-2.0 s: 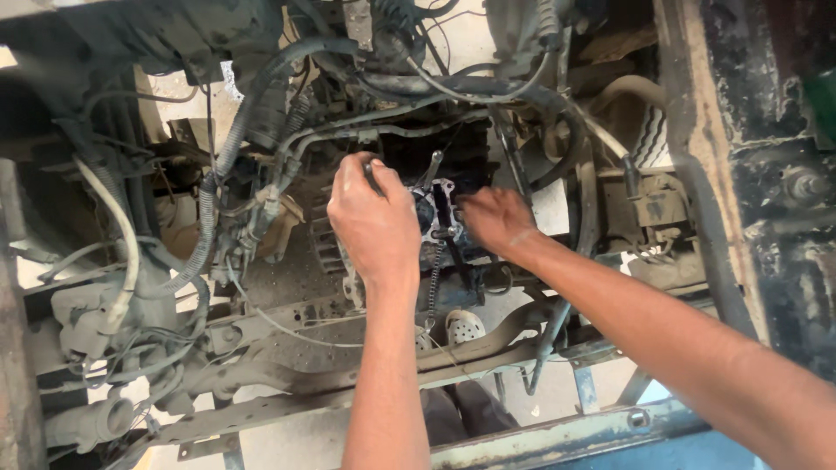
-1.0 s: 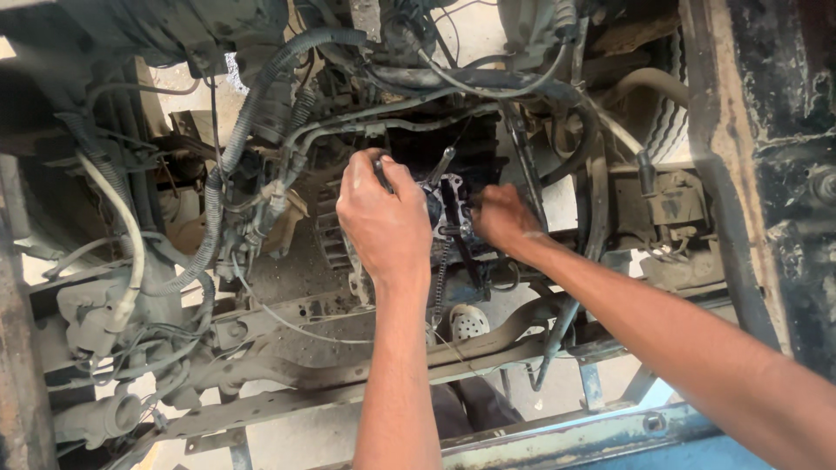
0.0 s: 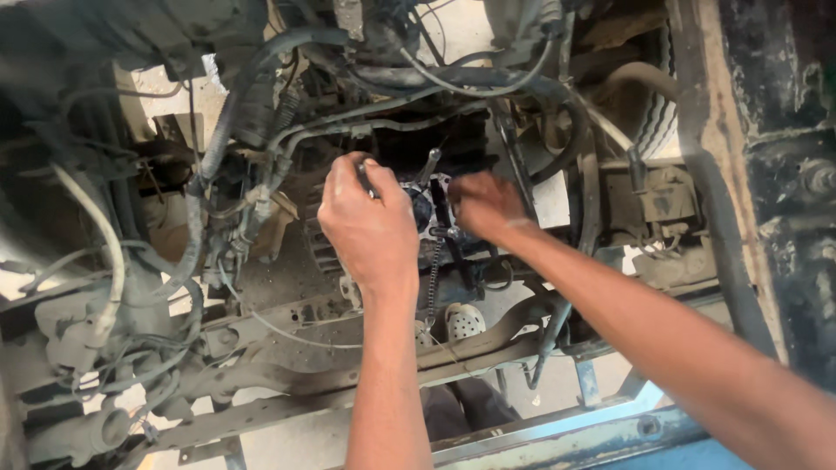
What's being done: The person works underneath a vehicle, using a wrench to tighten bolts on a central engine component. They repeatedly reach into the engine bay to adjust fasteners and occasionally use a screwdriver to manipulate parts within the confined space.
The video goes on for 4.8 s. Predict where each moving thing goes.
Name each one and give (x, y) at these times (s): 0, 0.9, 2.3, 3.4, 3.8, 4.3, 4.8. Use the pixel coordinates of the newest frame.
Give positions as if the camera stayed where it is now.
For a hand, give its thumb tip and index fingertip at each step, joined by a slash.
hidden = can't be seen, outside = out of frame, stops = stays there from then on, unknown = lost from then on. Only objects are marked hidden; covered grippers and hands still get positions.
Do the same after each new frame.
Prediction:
right hand: (464, 204)/(453, 200) (475, 206)/(463, 201) (486, 224)/(474, 215) (480, 221)/(481, 220) (477, 215)/(473, 211) stops

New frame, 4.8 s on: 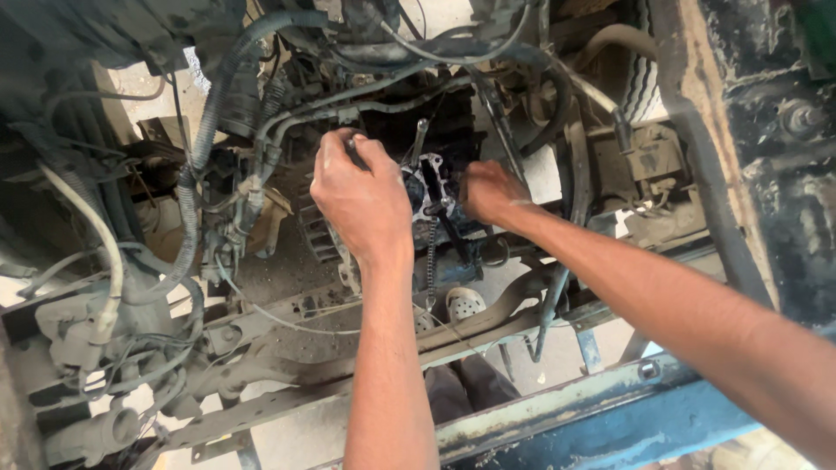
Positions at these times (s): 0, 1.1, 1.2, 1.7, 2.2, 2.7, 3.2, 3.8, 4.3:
small green-handled screwdriver: hidden (534, 154) (583, 154) (594, 155) (519, 213) (719, 201) outside outside hidden
grey cloth rag: hidden hidden hidden hidden hidden (663, 183) hidden (725, 343) (726, 327)
short grey metal tool: hidden hidden hidden hidden hidden hidden hidden outside (804, 84)
left hand: (359, 141)/(356, 140) (361, 160)/(355, 159) (361, 160)/(351, 160) outside (251, 266)/(221, 298) (491, 207)/(507, 251) (463, 145)/(595, 216) (660, 317)/(651, 332) (725, 313)/(706, 325)
right hand: (475, 198)/(474, 195) (523, 158)/(517, 130) (561, 145)/(559, 110) (580, 154)/(586, 105) (502, 225)/(491, 189) (502, 285)/(487, 260) outside (810, 125)/outside (790, 117)/(825, 94)

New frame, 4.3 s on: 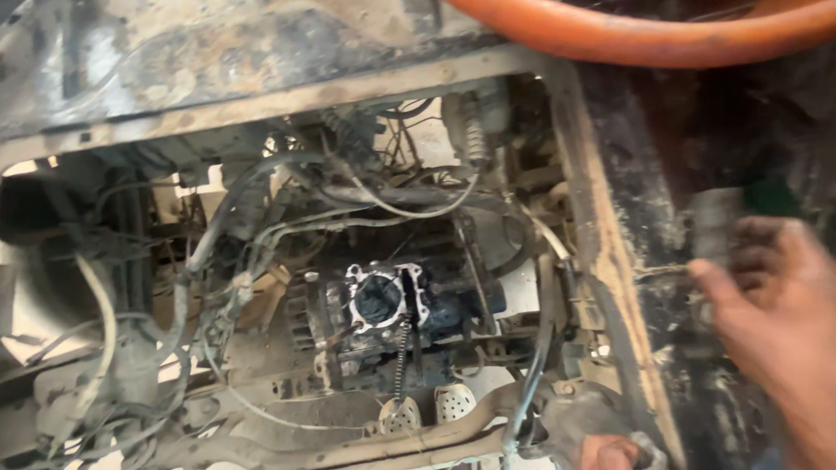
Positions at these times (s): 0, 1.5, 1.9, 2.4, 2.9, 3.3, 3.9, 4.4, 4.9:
grey cloth rag: (640, 454) hidden (769, 415) stops
short grey metal tool: (715, 231) (431, 289) (432, 287) (433, 285) (430, 279) (429, 287) (438, 287) (440, 283) hidden
left hand: (657, 435)/(640, 444) (333, 259)/(326, 232) (328, 260)/(325, 235) (331, 263)/(331, 242) (330, 259)/(331, 246) (330, 261)/(331, 245) (330, 265)/(331, 250) (327, 267)/(331, 254) (330, 266)/(326, 244)
right hand: (699, 260)/(737, 240) (430, 289)/(429, 282) (456, 292)/(441, 279) (445, 291)/(429, 280) (444, 285)/(429, 278) (440, 288)/(426, 285) (452, 285)/(437, 283) (451, 304)/(443, 268) (784, 219)/(808, 189)

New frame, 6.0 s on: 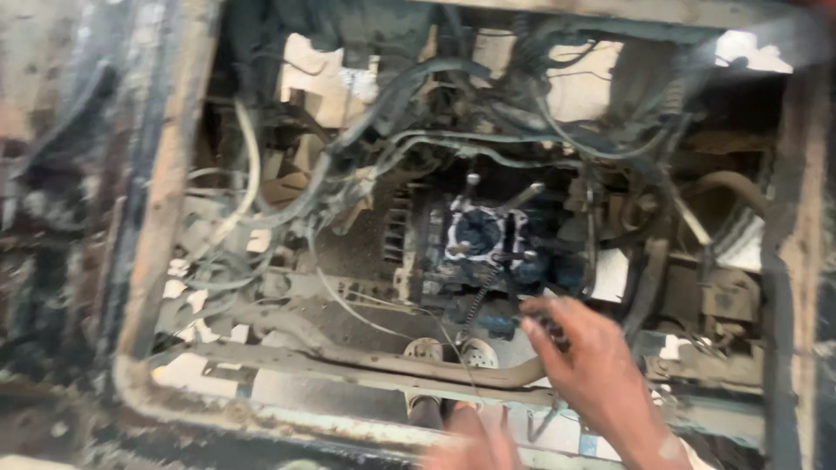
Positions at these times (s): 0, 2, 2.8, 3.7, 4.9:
short grey metal tool: (551, 329) hidden (550, 261) (535, 253) (527, 286)
left hand: (451, 363)/(474, 349) (563, 206)/(564, 160) (535, 198)/(532, 174) (522, 191)/(525, 178) (522, 193)/(524, 180)
right hand: (529, 329)/(531, 310) outside (585, 273)/(572, 255) (539, 265)/(534, 251) (539, 277)/(541, 279)

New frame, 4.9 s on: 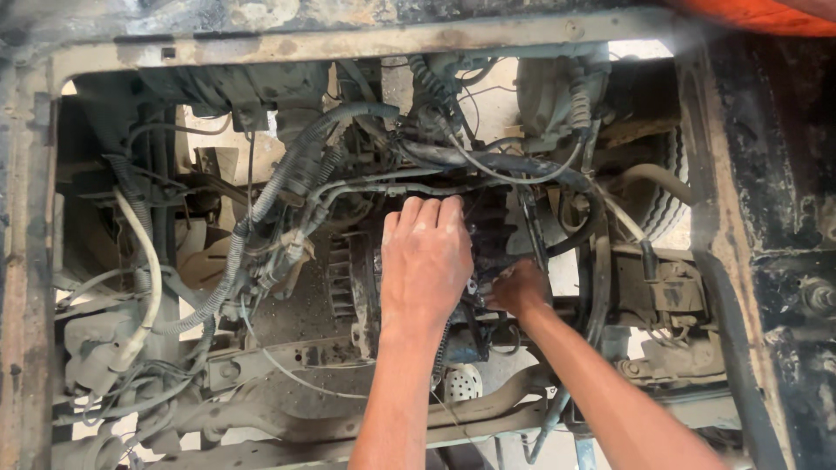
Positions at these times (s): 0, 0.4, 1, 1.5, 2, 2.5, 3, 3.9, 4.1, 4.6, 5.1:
short grey metal tool: (487, 290) (483, 289) (480, 293) (484, 283) (488, 272) hidden hidden hidden hidden hidden hidden
right hand: (496, 279)/(499, 280) (501, 276)/(495, 282) (484, 290)/(489, 286) (513, 271)/(504, 268) (499, 273)/(487, 272) (508, 278)/(501, 274) (501, 278)/(506, 291) (504, 286)/(502, 288) (504, 276)/(505, 278) (494, 284)/(496, 279) (502, 275)/(497, 273)

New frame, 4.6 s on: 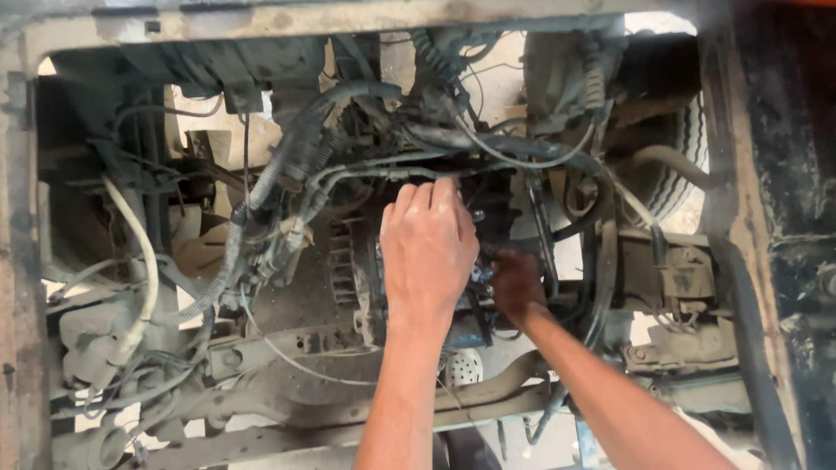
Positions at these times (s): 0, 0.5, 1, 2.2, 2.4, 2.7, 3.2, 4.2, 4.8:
right hand: (495, 273)/(497, 268) (503, 264)/(498, 262) (489, 281)/(487, 280) (503, 279)/(494, 269) (497, 276)/(488, 263) (489, 288)/(474, 269) (502, 259)/(507, 254) (490, 239)/(486, 230) (491, 248)/(477, 240)

